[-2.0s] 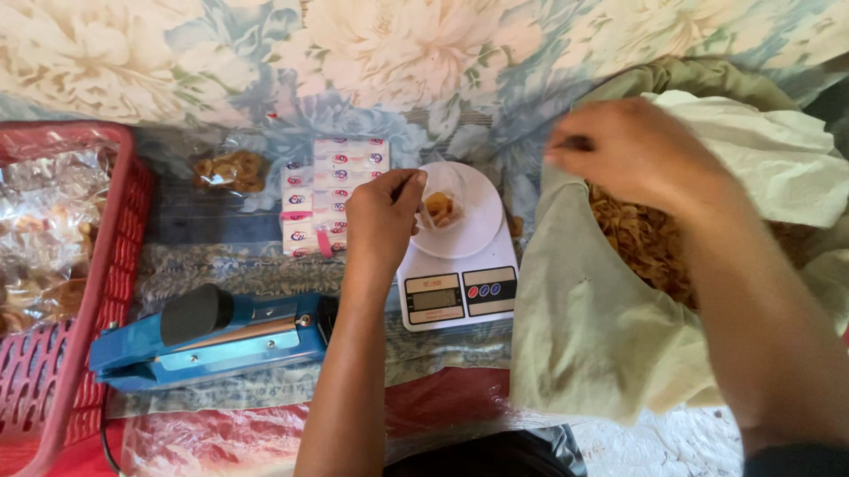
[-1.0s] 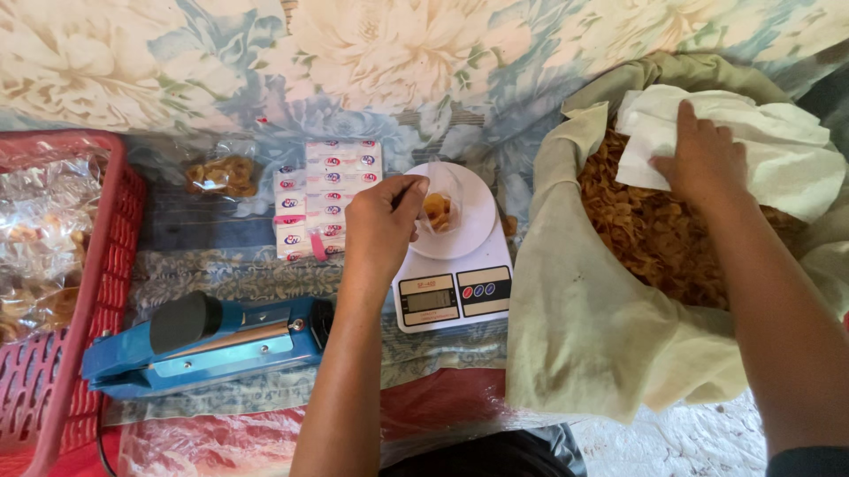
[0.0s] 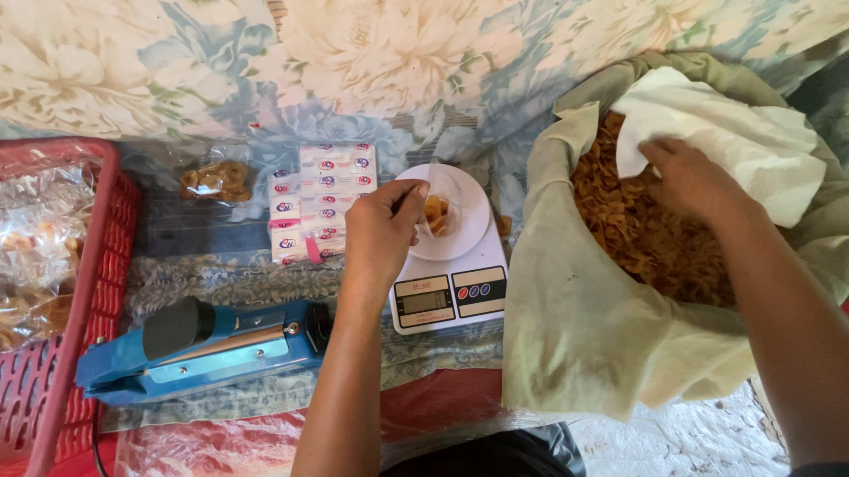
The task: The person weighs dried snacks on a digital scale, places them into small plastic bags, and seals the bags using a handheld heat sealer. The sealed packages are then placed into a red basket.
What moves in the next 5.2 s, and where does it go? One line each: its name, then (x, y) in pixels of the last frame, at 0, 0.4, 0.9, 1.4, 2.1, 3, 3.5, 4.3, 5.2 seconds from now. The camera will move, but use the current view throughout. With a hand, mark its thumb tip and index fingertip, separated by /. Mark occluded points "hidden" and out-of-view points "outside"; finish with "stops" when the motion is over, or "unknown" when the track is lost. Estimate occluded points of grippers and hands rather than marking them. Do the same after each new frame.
white paper towel: (723, 139) (702, 151) stops
pinch of golden dried chips: hidden hidden hidden (596, 147) (430, 198) hidden hidden hidden hidden
left hand: (423, 188)/(425, 187) (422, 189)/(424, 187) (423, 188)/(425, 187) (415, 187)/(419, 189) (413, 189)/(417, 190) (414, 188)/(413, 189) (446, 246)/(413, 183) (433, 226)/(429, 182) (423, 219)/(414, 188)
right hand: (654, 189)/(639, 147) (647, 209)/(640, 169) (650, 182)/(646, 167) (614, 147)/(597, 141) (441, 205)/(437, 188) (464, 223)/(450, 196) (480, 167)/(478, 154) (474, 217)/(476, 202) (463, 182)/(449, 177)

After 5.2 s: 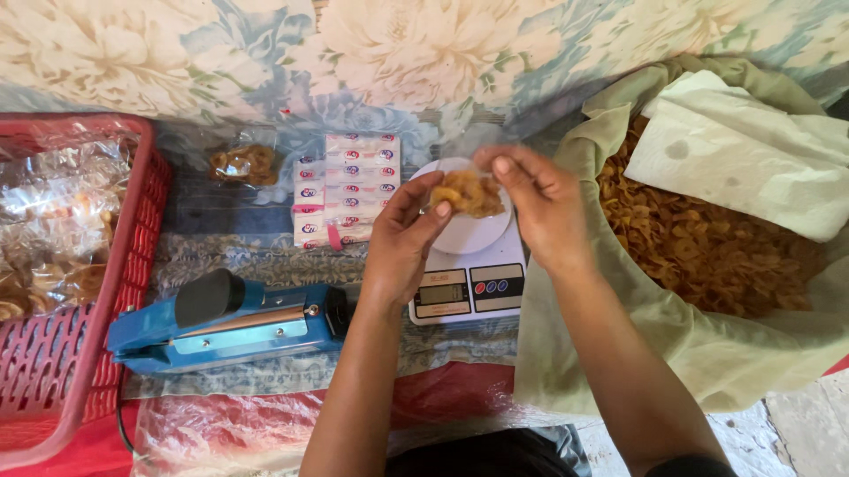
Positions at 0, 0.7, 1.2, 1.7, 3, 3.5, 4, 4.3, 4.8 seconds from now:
small clear plastic bag of chips: (467, 191) (451, 184) (459, 190) (456, 191) (451, 201) (453, 203) (454, 208) (463, 209) (465, 207)
left hand: (447, 207)/(439, 177) (454, 212)/(437, 175) (468, 215)/(449, 171) (467, 205)/(453, 176) (456, 221)/(427, 166) (456, 236)/(451, 149) (454, 237)/(441, 147) (448, 228)/(445, 158) (447, 232)/(441, 155)
right hand: (491, 172)/(477, 167) (491, 173)/(486, 167) (491, 180)/(486, 172) (490, 179)/(478, 173) (474, 202)/(471, 190) (484, 230)/(472, 217) (490, 235)/(467, 197) (508, 243)/(497, 215) (502, 240)/(480, 187)

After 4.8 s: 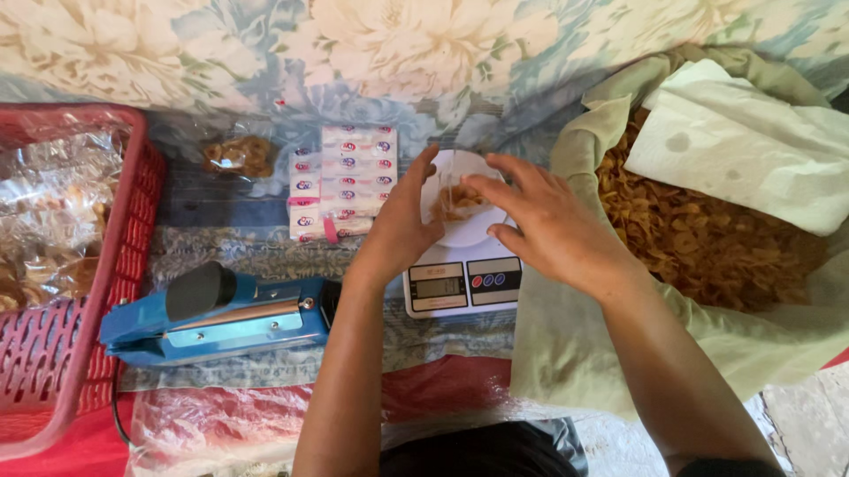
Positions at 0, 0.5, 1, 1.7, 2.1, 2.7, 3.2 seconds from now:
white paper towel: (740, 146) (740, 146) (740, 146) (766, 127) (753, 136) stops
left hand: (439, 226)/(431, 148) (450, 229)/(428, 132) (389, 167)/(386, 147) (404, 181)/(396, 158) stops
right hand: (494, 233)/(470, 180) (508, 225)/(498, 146) (675, 203)/(667, 196) (696, 171)/(689, 125) (652, 191)/(651, 168) (619, 204)/(631, 167) (634, 210)/(634, 167)

